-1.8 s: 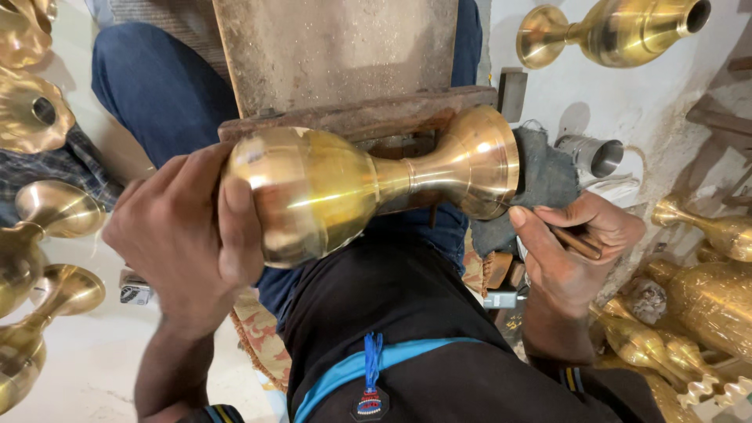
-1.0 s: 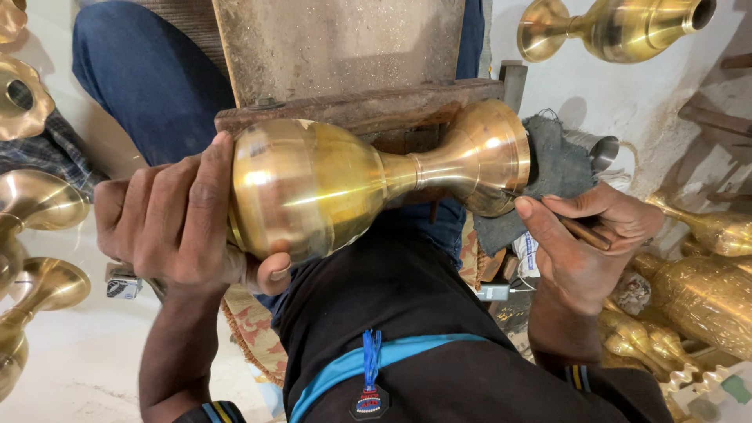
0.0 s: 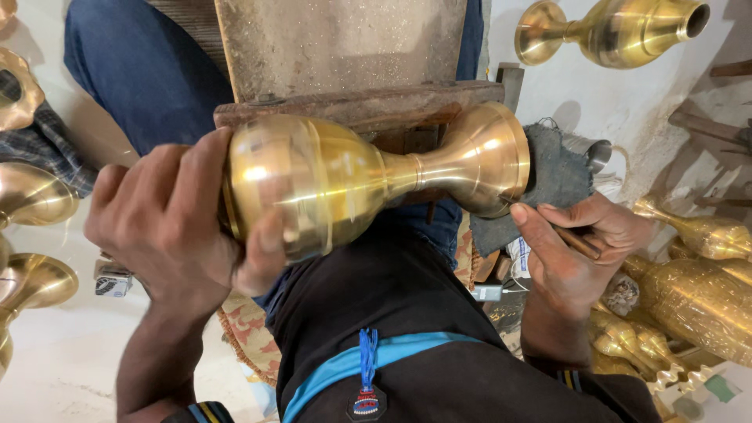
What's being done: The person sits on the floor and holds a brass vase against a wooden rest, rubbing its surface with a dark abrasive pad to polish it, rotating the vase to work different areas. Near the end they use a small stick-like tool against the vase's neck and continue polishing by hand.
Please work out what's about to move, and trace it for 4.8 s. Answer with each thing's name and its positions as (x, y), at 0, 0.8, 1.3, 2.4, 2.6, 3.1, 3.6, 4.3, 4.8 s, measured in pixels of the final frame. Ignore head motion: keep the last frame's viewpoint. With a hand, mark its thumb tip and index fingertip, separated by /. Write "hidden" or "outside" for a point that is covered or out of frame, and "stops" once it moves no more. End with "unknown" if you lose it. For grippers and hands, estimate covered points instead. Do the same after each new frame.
brass vase: (350, 180) (353, 178) (352, 178) (355, 180) (355, 182) (355, 182) (355, 182) (345, 189) (327, 182)
dark gray abrasive cloth: (552, 174) (555, 172) (554, 173) (549, 178) (546, 181) (541, 172) (534, 164) (550, 182) (547, 188)
thin stick-like metal tool: (571, 239) (574, 235) (573, 235) (564, 239) (560, 240) (553, 230) (551, 216) (560, 234) (577, 243)
left hand: (266, 202)/(221, 142) (259, 171)/(215, 193) (281, 206)/(221, 140) (270, 262)/(224, 127) (255, 192)/(229, 140) (273, 233)/(223, 121) (254, 183)/(232, 130) (272, 234)/(225, 125) (271, 251)/(216, 129)
right hand: (522, 211)/(551, 226) (524, 206)/(545, 220) (525, 208)/(545, 221) (517, 209)/(540, 223) (518, 210)/(536, 223) (505, 200)/(527, 218) (509, 193)/(527, 203) (511, 208)/(529, 215) (536, 212)/(556, 218)

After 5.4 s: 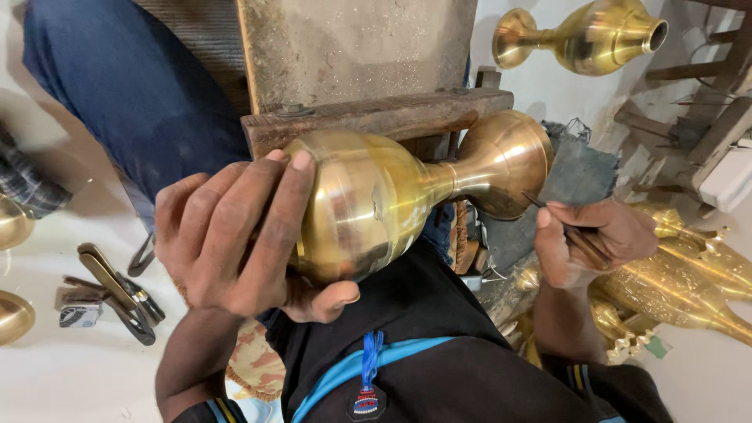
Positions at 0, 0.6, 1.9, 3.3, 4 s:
left hand: (351, 282)/(299, 150) (282, 245)/(279, 160) (267, 250)/(262, 162) (257, 174)/(261, 179) (250, 187)/(255, 192)

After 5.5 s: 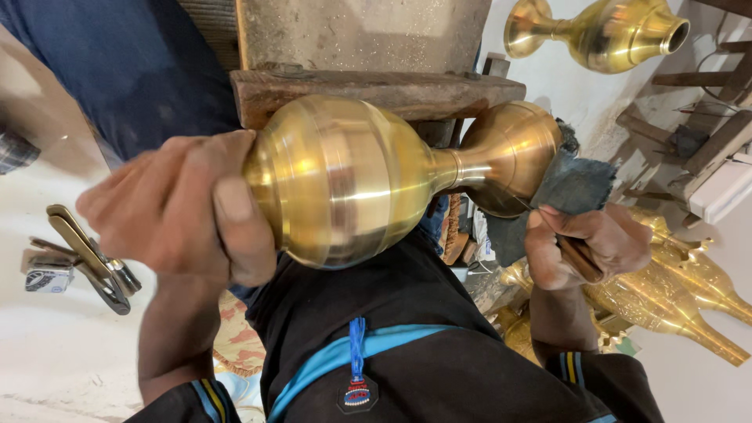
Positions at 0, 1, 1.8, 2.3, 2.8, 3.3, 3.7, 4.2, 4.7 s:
dark gray abrasive cloth: (570, 188) (570, 190) (569, 186) (578, 168) (571, 172) stops
thin stick-like metal tool: (570, 249) (568, 250) (568, 248) (583, 228) (571, 235) (567, 240) (566, 243) (571, 240) (572, 240)
left hand: (228, 162)/(237, 135) (220, 141)/(229, 182) (213, 139)/(226, 187) (267, 170)/(247, 137) (267, 207)/(267, 127) (240, 186)/(244, 119) (237, 184)/(245, 122) (225, 135)/(238, 148) (233, 185)/(237, 119)
right hand: (541, 198)/(554, 214) (556, 183)/(564, 216) (546, 187)/(558, 212) (556, 208)/(565, 210) (539, 200)/(552, 208) (542, 206)/(557, 217) (539, 205)/(552, 213) (546, 205)/(559, 213) (543, 198)/(558, 210)

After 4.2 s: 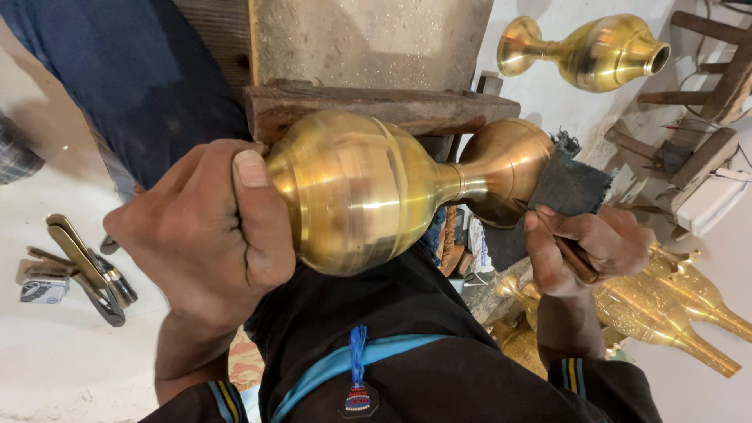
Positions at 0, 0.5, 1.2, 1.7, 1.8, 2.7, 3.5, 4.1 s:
dark gray abrasive cloth: (565, 190) (567, 192) (568, 188) (564, 191) (564, 191) (558, 196) (557, 201) (554, 202)
thin stick-like metal tool: (566, 251) (567, 252) (571, 249) (567, 252) (565, 253) (560, 257) (554, 261) (551, 262)
left hand: (243, 151)/(251, 163) (251, 198)/(253, 136) (250, 203)/(257, 145) (228, 161)/(238, 197) (238, 157)/(251, 150) (237, 160)/(250, 161) (224, 181)/(241, 204) (241, 205)/(255, 141)
right hand: (541, 218)/(554, 225) (538, 212)/(553, 222) (542, 207)/(556, 218) (530, 212)/(545, 235) (528, 213)/(541, 238) (533, 221)/(552, 238) (529, 224)/(542, 234) (520, 227)/(532, 243)

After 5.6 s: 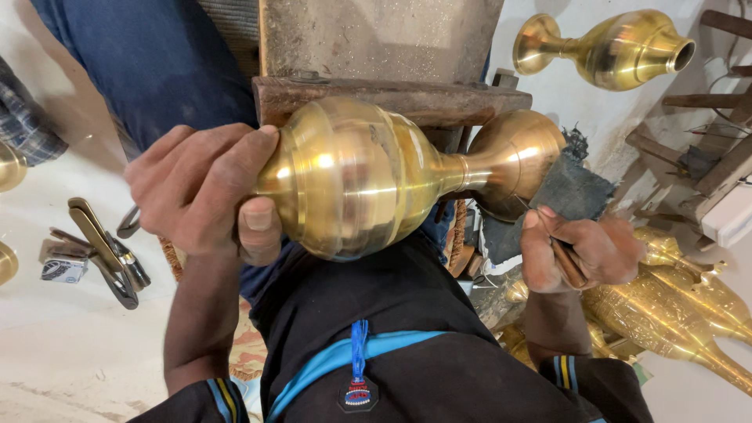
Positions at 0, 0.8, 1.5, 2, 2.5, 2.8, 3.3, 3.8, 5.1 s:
brass vase: (388, 176) (406, 176) (408, 178) (404, 178) (395, 177) (427, 198) (643, 328) (518, 267) (583, 263)
dark gray abrasive cloth: (569, 194) (593, 179) (599, 175) (560, 184) (564, 183) (582, 186) (512, 147) (567, 184) (577, 211)
thin stick-like metal tool: (563, 256) (607, 237) (590, 244) (553, 254) (556, 253) (612, 238) (581, 229) (560, 223) (532, 236)
left hand: (252, 182)/(261, 126) (264, 154)/(271, 160) (277, 181)/(276, 140) (279, 183)/(274, 143) (296, 196)/(279, 120) (335, 219)/(304, 130) (647, 409)/(608, 275) (517, 418)/(480, 275) (602, 384)/(521, 275)
right hand: (534, 214)/(543, 237) (583, 219)/(597, 221) (577, 188)/(582, 200) (528, 207)/(528, 205) (529, 189)/(537, 206) (598, 218)/(608, 208) (524, 163)/(525, 176) (550, 202)/(561, 199) (527, 200)/(535, 197)

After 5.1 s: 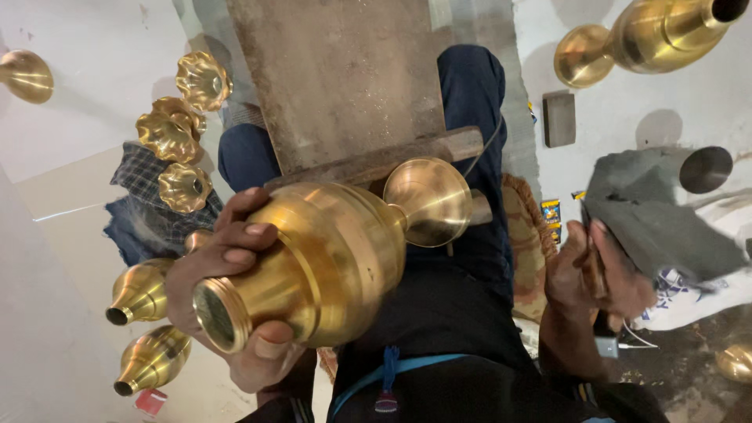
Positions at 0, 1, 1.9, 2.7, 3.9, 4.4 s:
brass vase: (333, 253) (302, 245) (332, 226) (317, 226) (316, 229) (322, 229)
dark gray abrasive cloth: (652, 217) (514, 193) (447, 184) (396, 179) (402, 186) (404, 186)
thin stick-like metal tool: (592, 258) (539, 222) (473, 232) (425, 233) (433, 243) (438, 242)
left hand: (270, 331)/(237, 259) (145, 291)/(168, 234) (229, 236)/(240, 204) (222, 242)/(245, 213) (228, 252)/(241, 210) (230, 253)/(240, 211)
right hand: (568, 216)/(585, 211) (512, 215)/(518, 202) (431, 219)/(442, 209) (391, 230)/(399, 227) (393, 237)/(401, 233) (400, 235)/(410, 234)

